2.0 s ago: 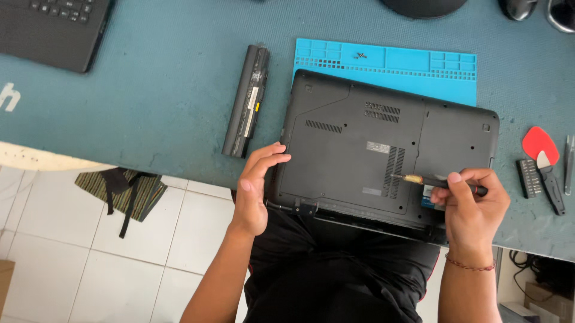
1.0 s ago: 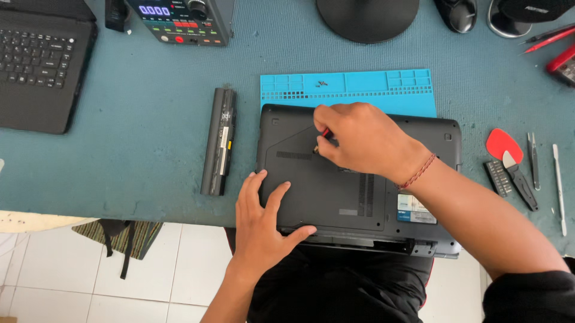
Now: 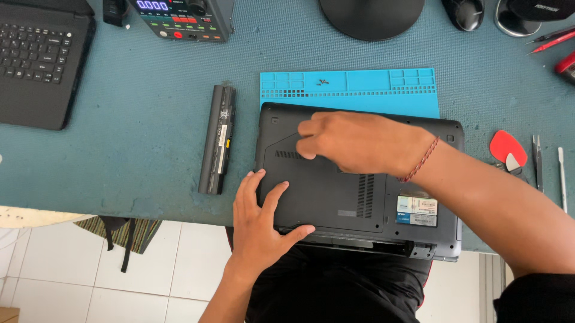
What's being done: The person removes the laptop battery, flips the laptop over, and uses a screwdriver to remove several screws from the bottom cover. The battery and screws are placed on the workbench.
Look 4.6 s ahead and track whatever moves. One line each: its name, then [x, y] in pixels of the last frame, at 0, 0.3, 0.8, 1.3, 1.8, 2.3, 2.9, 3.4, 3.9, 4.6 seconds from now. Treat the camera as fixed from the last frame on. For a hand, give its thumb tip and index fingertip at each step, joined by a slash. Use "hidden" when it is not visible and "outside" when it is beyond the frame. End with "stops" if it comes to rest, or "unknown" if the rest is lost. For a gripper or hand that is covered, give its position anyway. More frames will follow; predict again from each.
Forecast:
left hand: [313, 226]/[286, 184] [315, 224]/[286, 185] [336, 217]/[318, 183] stops
right hand: [341, 144]/[320, 158] [305, 156]/[314, 141] [320, 150]/[311, 149] [314, 146]/[306, 144] [313, 143]/[315, 139] [309, 145]/[305, 134] [311, 148]/[305, 133] [319, 150]/[306, 141] [315, 147]/[311, 142] [315, 152]/[304, 141]

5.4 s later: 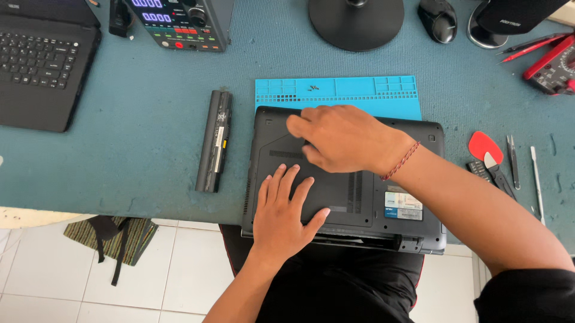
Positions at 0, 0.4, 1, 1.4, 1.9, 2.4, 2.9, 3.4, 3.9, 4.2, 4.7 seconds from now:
black and red screwdriver with yellowish collar: hidden [307, 147] [307, 145] [308, 146] [338, 134] [388, 185] [403, 170] [397, 168] [333, 94] [322, 96] [311, 106]
small black screw: hidden hidden hidden hidden [307, 151] [348, 194] [334, 158] [320, 122] [306, 88] [306, 88] hidden
left hand: [326, 210]/[311, 181] [325, 210]/[311, 181] [327, 210]/[311, 181] [327, 210]/[311, 181] [326, 206]/[311, 177] [350, 198]/[350, 196] [305, 90]/[304, 88] [300, 91]/[300, 92] [293, 125]/[296, 107] [274, 102]/[296, 103] [305, 141]/[303, 111]
right hand: [308, 147]/[299, 133] [313, 147]/[302, 140] [312, 147]/[303, 140] [316, 144]/[306, 141] [343, 134]/[340, 130] [400, 176]/[400, 176] [414, 167]/[418, 167] [408, 164]/[409, 163] [333, 87]/[340, 88] [321, 87]/[330, 89] [310, 91]/[324, 99]

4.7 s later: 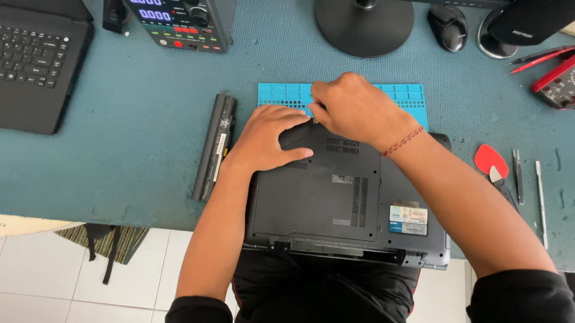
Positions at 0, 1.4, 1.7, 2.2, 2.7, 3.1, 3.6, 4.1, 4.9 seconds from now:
right hand: [317, 101]/[332, 110] [319, 109]/[322, 105] [326, 120]/[319, 113] [324, 120]/[315, 111] [324, 118]/[316, 111] [317, 110]/[311, 100] [316, 115]/[314, 100] [317, 108]/[317, 96] [323, 120]/[310, 107]

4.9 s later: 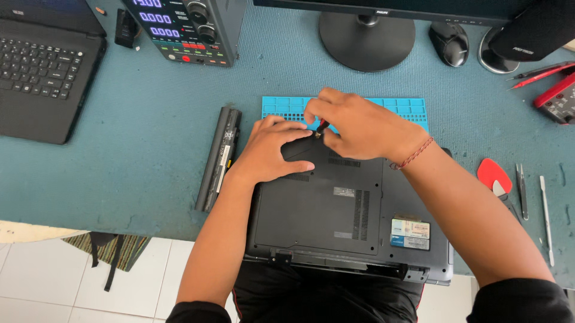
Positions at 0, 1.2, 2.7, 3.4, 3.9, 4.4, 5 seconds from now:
black and red screwdriver with yellowish collar: [323, 127] [322, 129] [322, 125] [323, 120] [325, 120] [350, 119] [408, 179]
small black screw: hidden hidden hidden hidden hidden [318, 134] [365, 172]
left hand: [311, 168]/[309, 136] [311, 168]/[309, 136] [310, 169]/[309, 136] [312, 167]/[310, 136] [312, 168]/[309, 136] [311, 169]/[309, 136] [342, 181]/[343, 157]
right hand: [327, 135]/[314, 123] [324, 124]/[323, 115] [323, 124]/[316, 116] [313, 128]/[314, 115] [323, 125]/[319, 115] [354, 107]/[360, 106] [427, 172]/[424, 174]

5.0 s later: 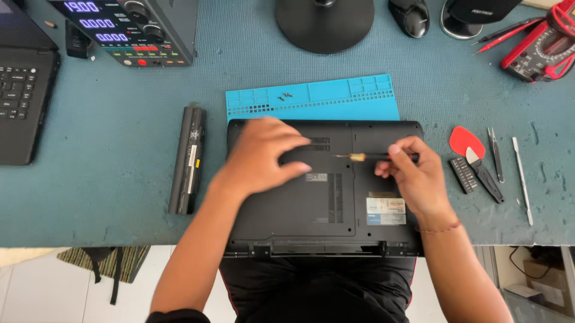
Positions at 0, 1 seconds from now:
black and red screwdriver with yellowish collar: [377, 157] [406, 173]
small black screw: [335, 156] [276, 98]
left hand: [307, 167]/[306, 143] [271, 104]/[276, 101]
right hand: [394, 148]/[392, 150] [422, 170]/[425, 172]

